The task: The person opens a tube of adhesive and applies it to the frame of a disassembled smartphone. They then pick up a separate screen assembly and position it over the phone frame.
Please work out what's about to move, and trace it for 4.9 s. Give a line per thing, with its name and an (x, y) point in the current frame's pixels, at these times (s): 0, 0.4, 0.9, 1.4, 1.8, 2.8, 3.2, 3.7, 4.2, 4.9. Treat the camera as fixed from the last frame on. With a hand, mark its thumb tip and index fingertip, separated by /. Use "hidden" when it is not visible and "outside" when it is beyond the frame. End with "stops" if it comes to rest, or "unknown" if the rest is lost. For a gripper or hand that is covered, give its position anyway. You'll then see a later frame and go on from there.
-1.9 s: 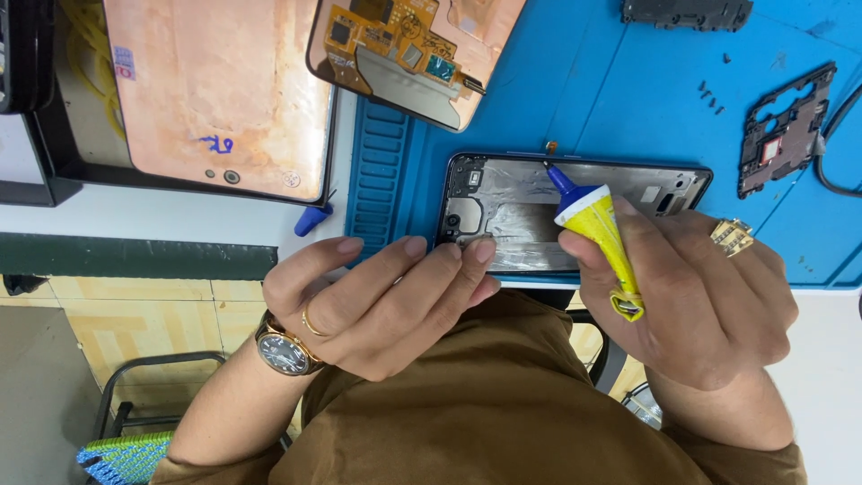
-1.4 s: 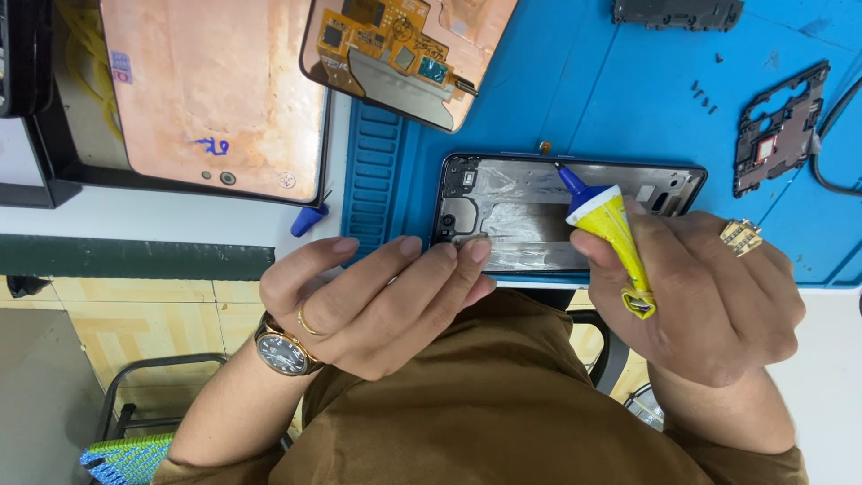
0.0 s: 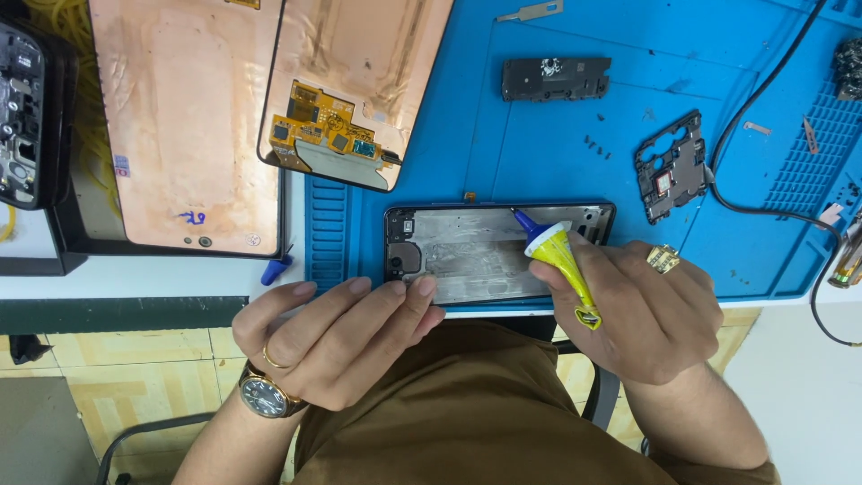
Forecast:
yellow adhesive tube with blue nozzle: (559, 259) (569, 257) (580, 255) (588, 257) (595, 256) (602, 269) (609, 270) (616, 270) (625, 267) (630, 265)
disassembled smartphone frame: (497, 253) (497, 253) (497, 253) (497, 253) (497, 253) (507, 261) (511, 263) (504, 270) (507, 271) (511, 278)
left hand: (438, 311)/(428, 292) (438, 308)/(428, 293) (440, 307)/(430, 292) (469, 311)/(442, 281) (473, 311)/(409, 187) (465, 309)/(424, 206) (479, 314)/(422, 214) (458, 332)/(417, 227) (461, 341)/(417, 232) (469, 352)/(424, 246)
right hand: (527, 271)/(580, 250) (535, 269)/(590, 246) (551, 267)/(604, 247) (557, 270)/(612, 248) (562, 272)/(618, 247) (567, 282)/(627, 257) (575, 281)/(631, 258) (584, 282)/(634, 256) (595, 276)/(645, 257) (600, 275)/(649, 255)

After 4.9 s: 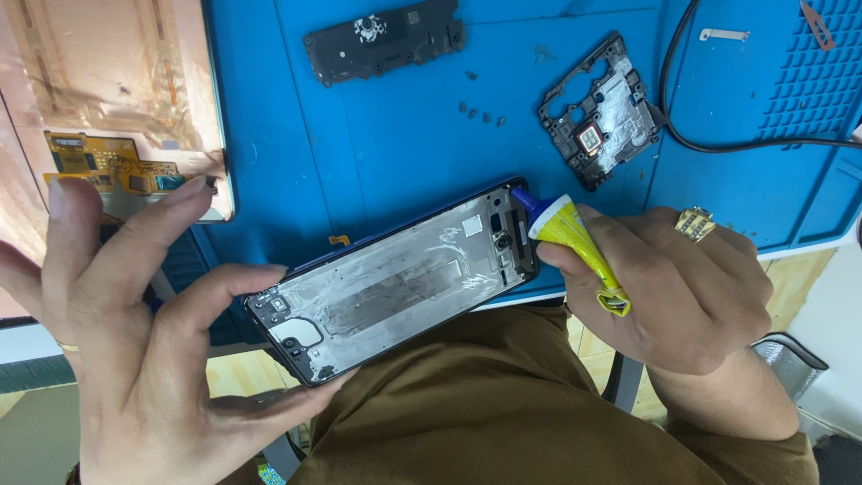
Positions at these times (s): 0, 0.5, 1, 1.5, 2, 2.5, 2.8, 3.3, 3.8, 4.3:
yellow adhesive tube with blue nozzle: (570, 236) (573, 235) (579, 235) (574, 243) (579, 254) (582, 260) (584, 267) (587, 275) (594, 287) (597, 296)
disassembled smartphone frame: (396, 283) (395, 284) (398, 298) (416, 329) (431, 337) (440, 333) (449, 335) (444, 336) (453, 343) (457, 349)
left hand: (354, 374)/(262, 269) (352, 377)/(263, 276) (368, 393)/(283, 303) (416, 427)/(302, 362) (455, 445)/(322, 384) (510, 438)/(383, 327) (517, 442)/(370, 376) (516, 445)/(379, 338) (516, 442)/(379, 366) (530, 472)/(391, 364)
right hand: (536, 252)/(592, 220) (541, 252)/(594, 219) (550, 251)/(602, 223) (543, 262)/(605, 243) (553, 268)/(607, 254) (554, 278)/(612, 262) (559, 285)/(611, 261) (566, 293)/(611, 273) (574, 302)/(615, 281) (580, 304)/(618, 287)

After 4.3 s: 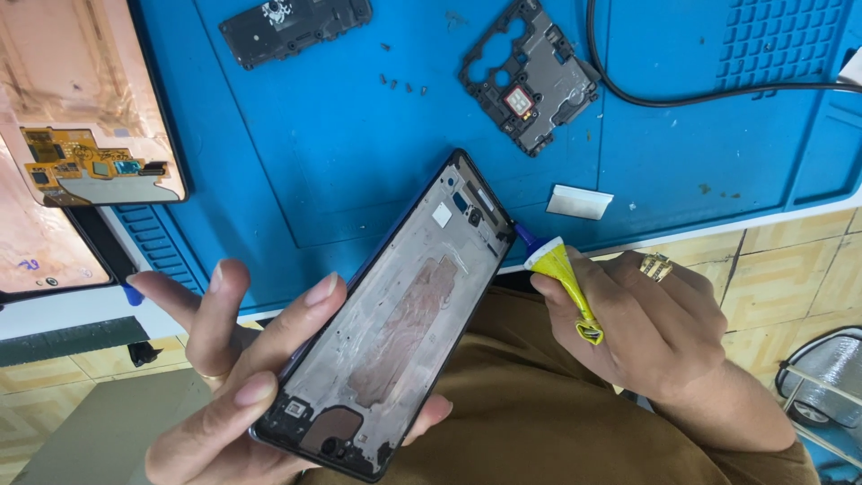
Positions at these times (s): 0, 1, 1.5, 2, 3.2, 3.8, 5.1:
yellow adhesive tube with blue nozzle: (558, 269) (560, 286) (732, 344) outside outside outside outside
disassembled smartphone frame: (389, 317) (488, 354) (287, 428) (393, 447) (409, 480) (418, 467) outside
left hand: (471, 440)/(303, 324) (509, 383)/(470, 446) outside/(230, 434) (297, 447)/(455, 311) outside/(492, 365) (343, 473)/(504, 368) (364, 479)/outside
right hand: (542, 279)/(576, 259) (543, 292)/(579, 282) (721, 346)/(718, 301) outside outside outside outside

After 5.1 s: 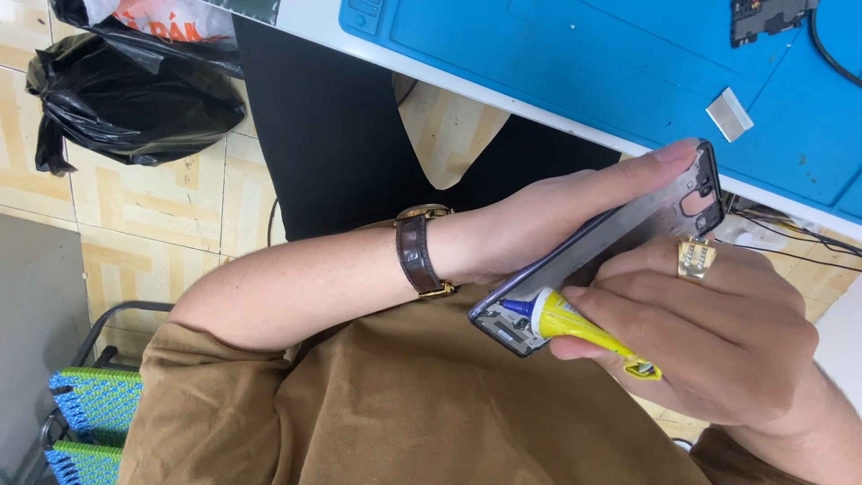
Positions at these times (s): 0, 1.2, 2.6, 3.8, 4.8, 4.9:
yellow adhesive tube with blue nozzle: (575, 326) (582, 330) (599, 323) (617, 315) (624, 311) (624, 311)
disassembled smartphone frame: (603, 245) (601, 250) (606, 257) (611, 259) (603, 262) (603, 263)
left hand: (675, 142)/(725, 224) (673, 153)/(698, 236) (683, 159)/(716, 246) (686, 162)/(728, 248) (671, 178)/(726, 225) (672, 176)/(728, 228)
right hand: (541, 352)/(571, 301) (547, 359)/(575, 307) (566, 352)/(598, 299) (581, 347)/(614, 290) (584, 340)/(621, 281) (582, 342)/(622, 282)

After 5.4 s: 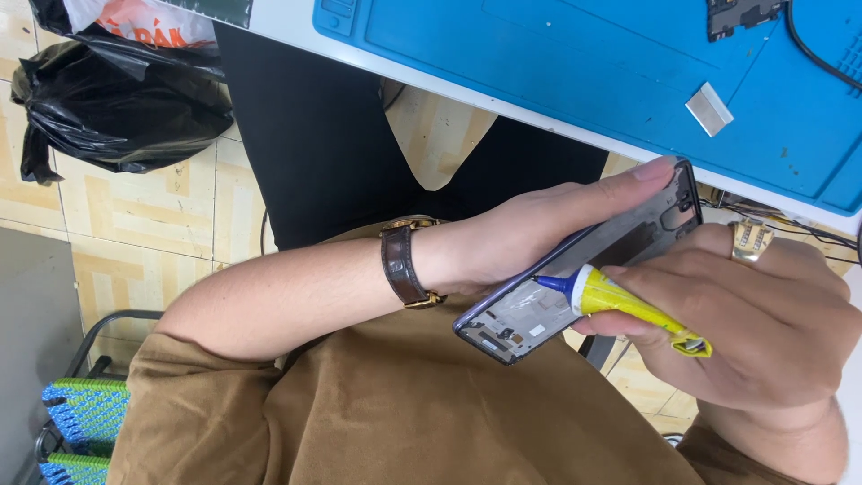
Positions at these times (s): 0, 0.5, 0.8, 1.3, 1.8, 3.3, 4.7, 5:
yellow adhesive tube with blue nozzle: (618, 302) (624, 298) (631, 295) (616, 305) (605, 312) (656, 287) (680, 263) (684, 259)
left hand: (636, 190)/(676, 167) (642, 182)/(677, 168) (642, 184)/(673, 168) (645, 179)/(678, 168) (658, 169)/(718, 235) (663, 174)/(690, 242) (654, 158)/(681, 271) (647, 151)/(689, 255)
right hand: (575, 341)/(621, 275) (582, 329)/(626, 268) (592, 319)/(630, 269) (577, 337)/(616, 277) (572, 345)/(605, 288) (605, 308)/(655, 252) (639, 272)/(672, 230) (641, 270)/(675, 233)

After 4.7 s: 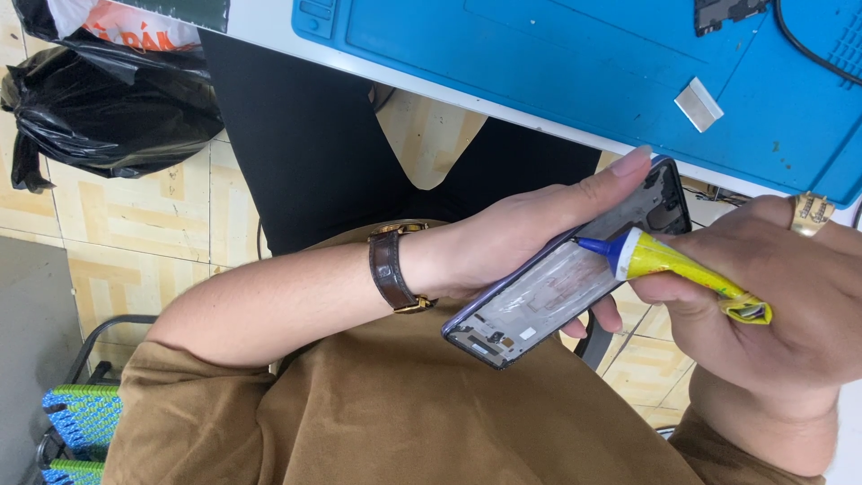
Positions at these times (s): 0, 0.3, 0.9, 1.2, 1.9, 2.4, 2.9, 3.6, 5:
yellow adhesive tube with blue nozzle: (667, 264) (671, 260) (680, 254) (685, 251) (699, 242) (691, 254) (696, 246) (704, 241) (729, 223)
left hand: (634, 159)/(667, 272) (628, 152)/(676, 255) (627, 148)/(671, 261) (627, 147)/(675, 260) (629, 151)/(681, 256) stops
right hand: (626, 274)/(659, 230) (628, 271)/(662, 232) (647, 271)/(653, 279) (655, 271)/(660, 252) (669, 259)/(689, 228) (661, 269)/(662, 265) (664, 266)/(689, 237) (672, 260)/(697, 230) (708, 237)/(735, 211)

